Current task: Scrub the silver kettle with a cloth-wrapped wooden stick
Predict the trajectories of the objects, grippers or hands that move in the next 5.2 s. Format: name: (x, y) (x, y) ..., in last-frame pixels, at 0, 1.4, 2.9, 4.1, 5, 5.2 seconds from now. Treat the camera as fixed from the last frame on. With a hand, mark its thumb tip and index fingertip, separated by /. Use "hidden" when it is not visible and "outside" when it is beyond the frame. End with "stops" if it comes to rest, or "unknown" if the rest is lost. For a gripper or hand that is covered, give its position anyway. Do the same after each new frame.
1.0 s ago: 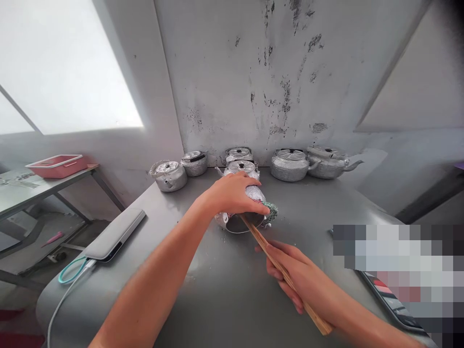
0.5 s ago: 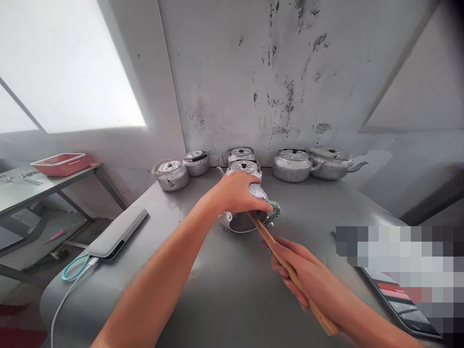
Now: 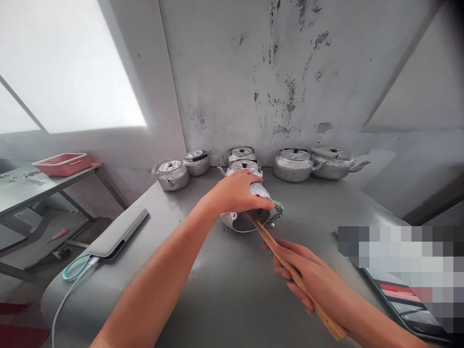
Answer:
wooden stick: (294, 274) (296, 268) (298, 269) (297, 270) (300, 267) (310, 266)
right hand: (274, 239)/(268, 248) (276, 237)/(267, 243) (276, 241)/(268, 238) (276, 236)/(272, 254) (279, 239)/(277, 251) (281, 237)/(286, 255)

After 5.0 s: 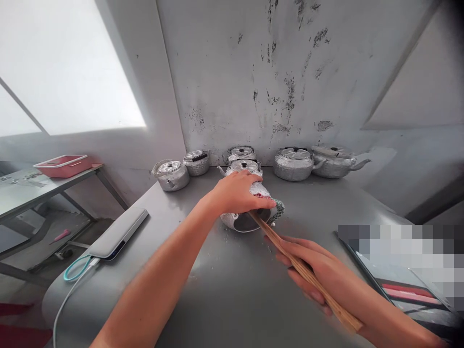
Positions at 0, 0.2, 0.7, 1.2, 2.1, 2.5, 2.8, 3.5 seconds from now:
wooden stick: (300, 267) (310, 265) (300, 267) (294, 271) (289, 270) (291, 276) (287, 278) (284, 274)
left hand: (277, 203)/(263, 181) (276, 204)/(263, 181) (276, 205)/(266, 181) (276, 203)/(264, 181) (275, 204)/(264, 181) (276, 206)/(265, 182) (273, 211)/(268, 185) (278, 216)/(263, 188)
right hand: (279, 239)/(278, 251) (281, 237)/(286, 254) (277, 241)/(274, 248) (274, 238)/(272, 248) (272, 239)/(268, 248) (274, 249)/(273, 267) (274, 254)/(276, 282) (273, 263)/(284, 287)

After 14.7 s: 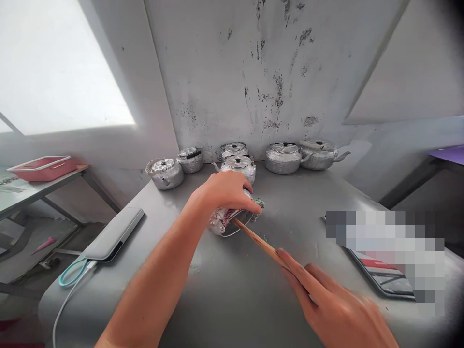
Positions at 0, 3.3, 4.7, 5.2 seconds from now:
silver kettle without lid: (232, 211) hidden (226, 209) (223, 208)
wooden stick: (281, 260) (285, 248) (282, 250) (279, 241)
right hand: (296, 279)/(283, 251) (302, 268)/(289, 246) (298, 263)/(288, 244) (288, 247)/(286, 236)

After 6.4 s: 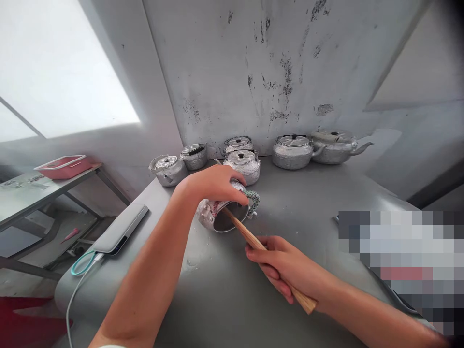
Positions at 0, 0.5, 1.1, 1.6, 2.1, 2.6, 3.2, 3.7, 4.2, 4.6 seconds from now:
wooden stick: (267, 256) (272, 255) (271, 250) (274, 256) (276, 253) (276, 257) (279, 254) (279, 261) (277, 258) (275, 259)
left hand: (248, 203)/(247, 188) (251, 200)/(242, 182) (251, 195)/(245, 184) (247, 197)/(244, 184) (249, 196)/(245, 184) stops
right hand: (249, 250)/(249, 254) (251, 244)/(265, 257) (255, 254)/(259, 248) (261, 261)/(256, 254) (262, 258)/(266, 256) (262, 261)/(262, 257) (265, 260)/(264, 256) (265, 262)/(260, 259) (264, 261)/(266, 258) (263, 262)/(266, 259)

